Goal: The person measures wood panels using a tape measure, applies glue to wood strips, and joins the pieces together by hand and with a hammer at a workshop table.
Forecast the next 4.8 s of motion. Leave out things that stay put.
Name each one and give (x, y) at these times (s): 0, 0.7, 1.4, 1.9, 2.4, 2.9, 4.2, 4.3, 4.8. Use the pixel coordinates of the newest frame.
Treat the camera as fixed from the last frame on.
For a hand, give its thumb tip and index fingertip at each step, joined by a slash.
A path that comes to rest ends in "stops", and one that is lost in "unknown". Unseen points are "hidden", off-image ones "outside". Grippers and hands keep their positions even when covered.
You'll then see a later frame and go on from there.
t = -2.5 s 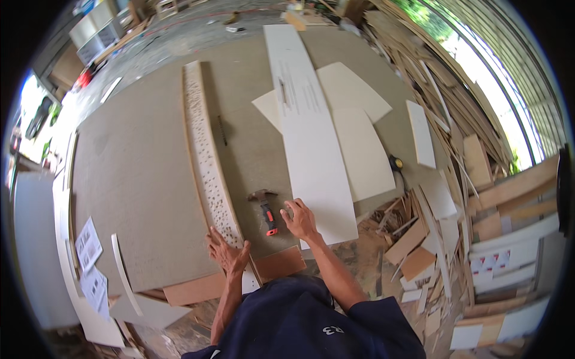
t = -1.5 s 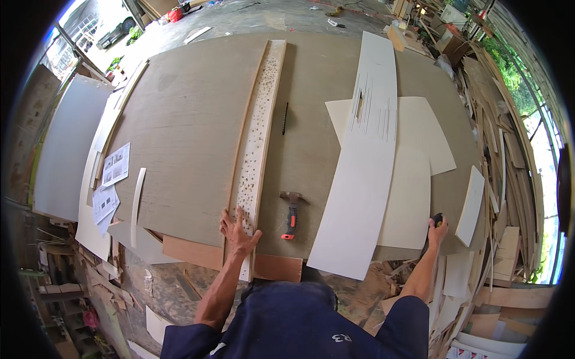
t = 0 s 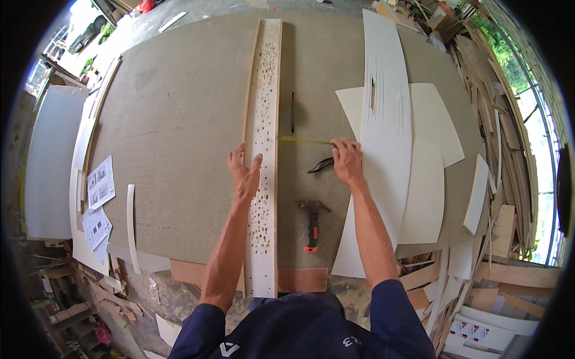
black and yellow tape measure: (342, 147) (342, 123) stops
left hand: (263, 158)/(247, 145) (277, 232)/(247, 204) unknown
right hand: (334, 150)/(333, 141) (335, 128)/(334, 122) stops

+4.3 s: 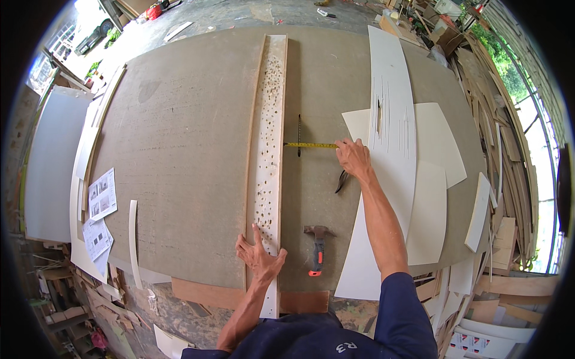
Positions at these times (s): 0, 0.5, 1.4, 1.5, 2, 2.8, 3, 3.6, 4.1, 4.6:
black and yellow tape measure: (346, 146) (346, 147) (345, 147) (345, 147) (345, 147) (215, 242) (219, 243) (217, 254) stops
claw hammer with black and red handle: (319, 250) (319, 250) (319, 250) (319, 250) (319, 250) (319, 250) (319, 250) (323, 245) (289, 266) (268, 270)
left hand: (280, 253)/(254, 226) (281, 252)/(255, 226) (281, 252)/(254, 226) (281, 253)/(254, 225) (280, 252)/(254, 225) (284, 243)/(255, 220) (285, 243)/(257, 219) (278, 231)/(254, 212) (269, 198)/(262, 179) (270, 200)/(262, 181)
right hand: (340, 151)/(339, 145) (339, 151)/(339, 146) (339, 152)/(338, 146) (338, 152)/(338, 146) (339, 152)/(338, 146) (216, 254)/(203, 237) (220, 258)/(210, 241) (315, 258)/(332, 250) (284, 278)/(294, 271) (274, 280)/(280, 270)

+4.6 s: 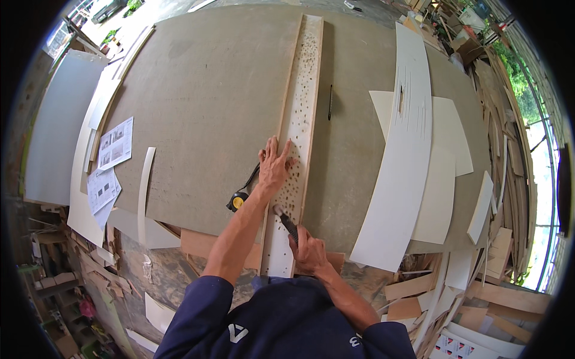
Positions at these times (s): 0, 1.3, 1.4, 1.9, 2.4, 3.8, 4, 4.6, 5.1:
claw hammer with black and red handle: (288, 224) (314, 119) (324, 111) (314, 133) (311, 60) (311, 35) (296, 36) (225, 143) (225, 143)
left hand: (294, 159)/(289, 140) (295, 162)/(285, 141) (296, 162)/(286, 142) (295, 163)/(288, 142) (295, 167)/(288, 148) (299, 172)/(292, 153) (298, 171)/(291, 151) (289, 161)/(283, 144) (339, 220)/(328, 200)
right hand: (292, 237)/(299, 228) (311, 133)/(322, 134) (315, 128)/(326, 129) (311, 142)/(322, 143) (304, 66)/(311, 74) (309, 42)/(315, 48) (293, 44)/(304, 48) (278, 154)/(283, 147) (422, 243)/(426, 246)

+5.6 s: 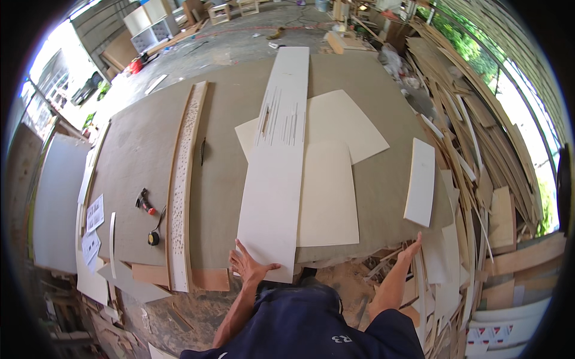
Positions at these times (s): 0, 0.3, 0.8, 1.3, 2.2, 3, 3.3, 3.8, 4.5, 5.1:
long white board with cut marks: (277, 154) (275, 153) (270, 150) (258, 159) (261, 161) (237, 174) (220, 179) (213, 182) (214, 178) (214, 176)
cream laminate sheet with angled edge: (325, 126) (325, 126) (325, 126) (330, 128) (366, 140) (371, 139) stops
left hand: (278, 266)/(235, 242) (258, 251)/(236, 249) (229, 251)/(222, 258) (215, 269)/(211, 274) (225, 269)/(222, 274) (215, 283)/(210, 286) (200, 296)/(196, 298) (208, 301)/(204, 301) (213, 295)/(209, 296) (213, 296)/(200, 298)
right hand: (419, 233)/(416, 233) (421, 223)/(417, 223) (401, 241)/(399, 239) (374, 157)/(374, 164) (424, 169)/(423, 170) (259, 221)/(266, 203) (243, 220)/(249, 203) (237, 219)/(243, 203) (235, 215)/(247, 201) (321, 197)/(329, 188)

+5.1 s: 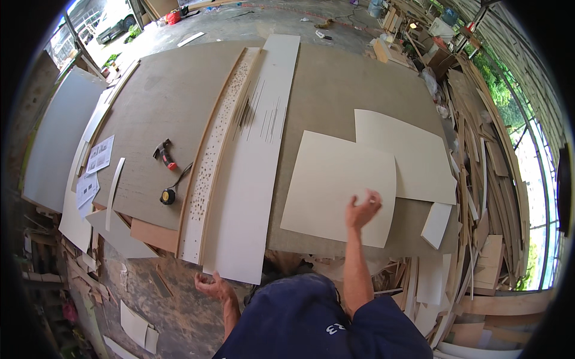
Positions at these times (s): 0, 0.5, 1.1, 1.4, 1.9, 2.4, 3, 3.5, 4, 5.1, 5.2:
black and yellow tape measure: (168, 197) (168, 197) (170, 197) (260, 238) (347, 266) (365, 302) (374, 277) (368, 280) (368, 280) (388, 265) (397, 259)
left hand: (216, 271)/(201, 271) (184, 206)/(169, 203) (181, 200)/(167, 196) (260, 249)/(250, 228) (334, 237)/(331, 232) (360, 190)/(355, 170) (348, 228)/(360, 191) (351, 228)/(359, 190) (351, 228)/(359, 190) (339, 216)/(334, 189) (319, 215)/(310, 193)
right hand: (354, 197)/(365, 190) (378, 221)/(388, 211) (358, 222)/(372, 209) (262, 257)/(265, 224) (335, 269)/(343, 257) (358, 301)/(360, 298) (364, 274)/(366, 273) (359, 277)/(361, 275) (358, 277)/(362, 274) (381, 263)/(386, 259) (391, 256)/(398, 253)

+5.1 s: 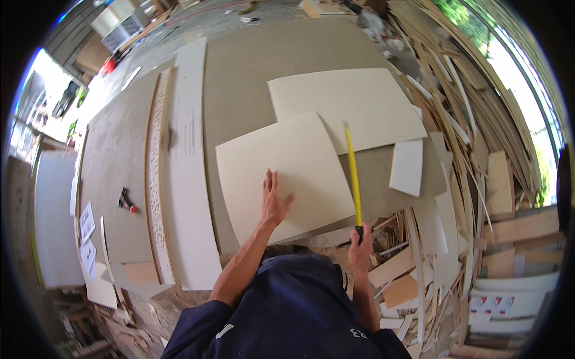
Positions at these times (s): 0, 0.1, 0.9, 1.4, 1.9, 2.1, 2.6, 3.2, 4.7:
black and yellow tape measure: (358, 233) (368, 224) (373, 177) stops
square cream laminate sheet: (284, 177) (284, 177) (280, 191) (234, 193) (193, 216) (205, 220) (228, 224) (224, 215) (222, 192)
left hand: (290, 196)/(273, 171) (269, 202)/(249, 185) (243, 245)/(241, 238) (182, 271)/(141, 256) (155, 256)/(157, 253) (166, 250)/(171, 251) (182, 238)/(180, 235) (187, 244)/(184, 233) (185, 232)/(180, 196)
right hand: (354, 231)/(361, 224) (364, 220)/(373, 213) (343, 186)/(349, 178) (329, 178)/(319, 172) (172, 191)/(161, 167) (261, 219)/(282, 199) (297, 250)/(306, 245) (260, 251)/(274, 247) (237, 235)/(254, 236)

